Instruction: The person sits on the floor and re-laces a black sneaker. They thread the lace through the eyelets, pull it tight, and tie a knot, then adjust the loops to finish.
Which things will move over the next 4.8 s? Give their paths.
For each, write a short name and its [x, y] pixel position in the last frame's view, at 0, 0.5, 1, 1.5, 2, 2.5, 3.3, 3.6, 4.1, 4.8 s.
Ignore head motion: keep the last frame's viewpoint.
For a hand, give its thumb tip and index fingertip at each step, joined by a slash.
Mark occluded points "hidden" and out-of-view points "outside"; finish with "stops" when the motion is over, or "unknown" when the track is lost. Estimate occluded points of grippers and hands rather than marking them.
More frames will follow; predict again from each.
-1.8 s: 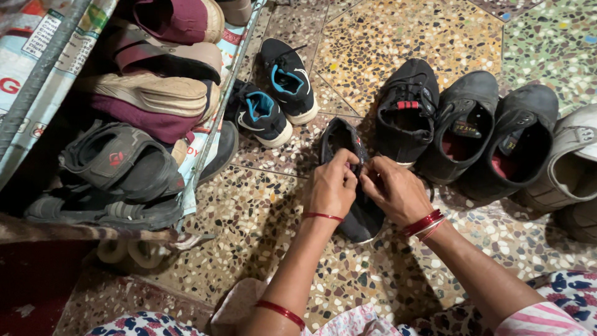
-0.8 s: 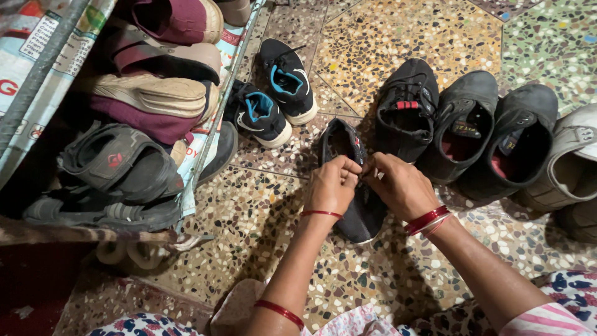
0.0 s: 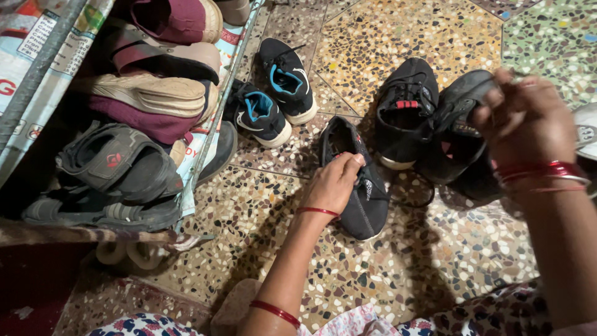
black shoelace: [384, 173] [388, 152] [372, 164] [365, 163] [383, 150] [373, 159] [390, 157] [384, 166] [359, 161] [369, 159]
left hand: [359, 156]/[357, 166] [337, 157]/[349, 154] [334, 172]/[343, 164] [355, 181]/[359, 160] [352, 179]/[346, 178] [372, 172]/[347, 120] [394, 169]/[397, 173] [400, 201]/[403, 204] [349, 170]/[347, 165] [335, 180]/[332, 172]
right hand: [524, 83]/[526, 82] [548, 75]/[552, 75] [379, 165]/[381, 158] [369, 174]/[370, 175] [446, 109]/[438, 119] [380, 170]/[379, 164] [412, 150]/[402, 163] [397, 155]/[385, 161] [378, 158]/[364, 154] [350, 183]/[353, 176]

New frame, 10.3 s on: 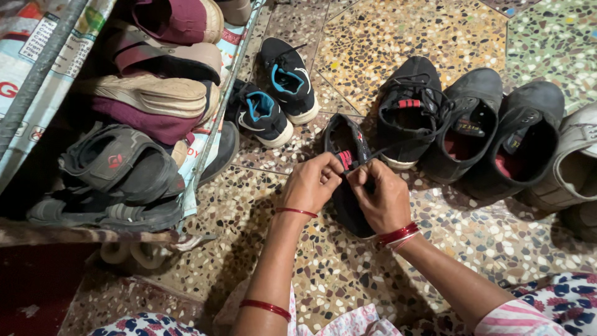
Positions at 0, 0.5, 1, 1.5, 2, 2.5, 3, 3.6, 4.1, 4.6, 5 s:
black shoelace: [369, 157] [371, 156] [371, 156] [360, 166] [355, 173] [345, 175] [311, 168] [355, 170] [352, 169] [362, 167] [365, 167]
left hand: [338, 178]/[338, 171] [339, 179]/[340, 171] [337, 180]/[338, 161] [337, 174]/[344, 164] [337, 170]/[333, 166] [329, 147]/[325, 144] [203, 82]/[209, 82] [350, 170]/[348, 156] [337, 159]/[341, 156] [360, 170]/[356, 161] [362, 167]/[357, 165]
right hand: [353, 181]/[366, 180] [349, 182]/[360, 174] [350, 187]/[356, 175] [349, 180]/[360, 171] [367, 179]/[354, 162] [373, 182]/[357, 162] [383, 180]/[358, 150] [371, 168]/[366, 155] [378, 173]/[363, 153] [374, 161]/[370, 156] [373, 162]/[368, 155]

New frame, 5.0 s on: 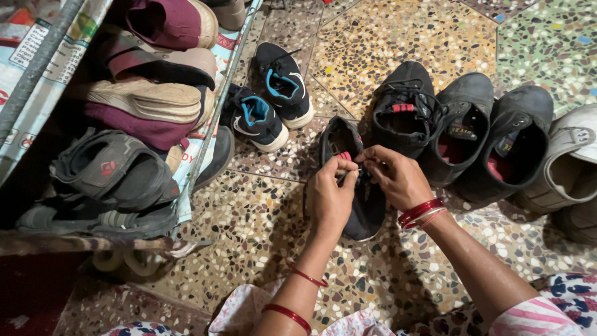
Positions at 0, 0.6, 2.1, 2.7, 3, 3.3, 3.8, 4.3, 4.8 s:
black shoelace: [358, 170] [357, 171] [359, 169] [358, 166] [359, 166] [361, 167] [367, 163] [390, 148] [392, 151]
left hand: [355, 170]/[351, 168] [354, 170]/[346, 164] [358, 167]/[353, 164] [355, 165]/[346, 154] [351, 171]/[353, 156] [352, 171]/[348, 156] [366, 181]/[356, 161] [359, 186]/[354, 164] [342, 178]/[335, 150]
right hand: [366, 164]/[362, 158] [362, 168]/[366, 161] [366, 164]/[367, 166] [363, 164]/[367, 159] [365, 166]/[365, 160] [367, 161]/[364, 159] [395, 147]/[396, 146] [529, 82]/[525, 84] [563, 69]/[558, 71]

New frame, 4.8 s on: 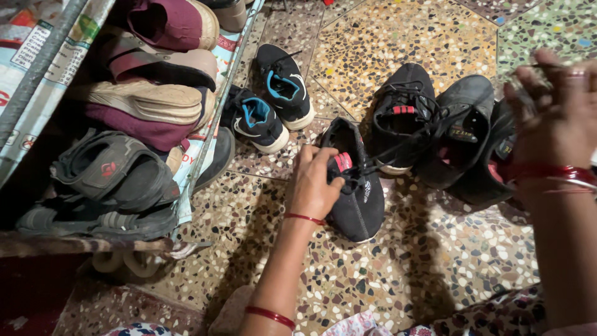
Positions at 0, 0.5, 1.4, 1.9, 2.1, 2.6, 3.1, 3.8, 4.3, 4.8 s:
black shoelace: [392, 152] [370, 166] [374, 161] [372, 165] [386, 166] [384, 177] [371, 168] [385, 176] [380, 187] [360, 162]
left hand: [341, 180]/[335, 152] [334, 175]/[327, 166] [355, 169]/[346, 172] [382, 181]/[378, 153] [392, 191]/[397, 193] [372, 185]/[375, 177] [356, 168]/[356, 152] [384, 188]/[375, 177] [400, 199]/[400, 192] [329, 157]/[327, 156]
right hand: [562, 71]/[558, 73] [390, 158]/[387, 152] [416, 157]/[409, 151] [397, 162]/[388, 153] [410, 128]/[399, 118] [393, 159]/[386, 156] [377, 183]/[380, 170] [385, 155]/[376, 153] [388, 155]/[364, 150] [409, 166]/[406, 165]

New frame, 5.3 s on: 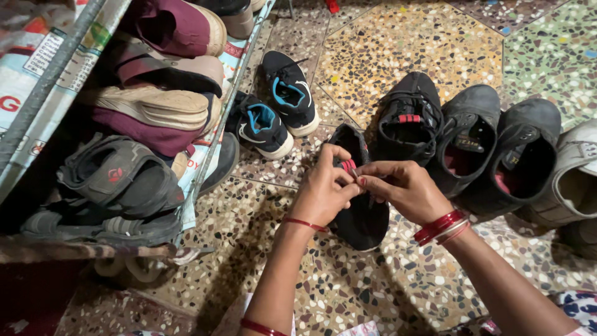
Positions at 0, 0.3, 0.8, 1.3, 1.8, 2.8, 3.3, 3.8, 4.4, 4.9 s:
black shoelace: [358, 181] [348, 179] [346, 181] [345, 179] [346, 178] [345, 176] [350, 179] [328, 166] [354, 184] [354, 179]
left hand: [360, 186]/[345, 157] [338, 181]/[337, 162] [337, 179]/[339, 173] [339, 178]/[340, 171] [340, 179]/[338, 173] [338, 178]/[339, 169] [344, 179]/[343, 175] [310, 142]/[302, 127] [332, 177]/[321, 162] [315, 137]/[320, 153]
right hand: [363, 180]/[358, 177] [359, 181]/[354, 177] [353, 187]/[355, 183] [352, 184]/[353, 178] [351, 182]/[353, 177] [349, 180]/[361, 178] [351, 180]/[363, 182] [341, 192]/[349, 177] [385, 169]/[375, 151] [380, 172]/[375, 167]

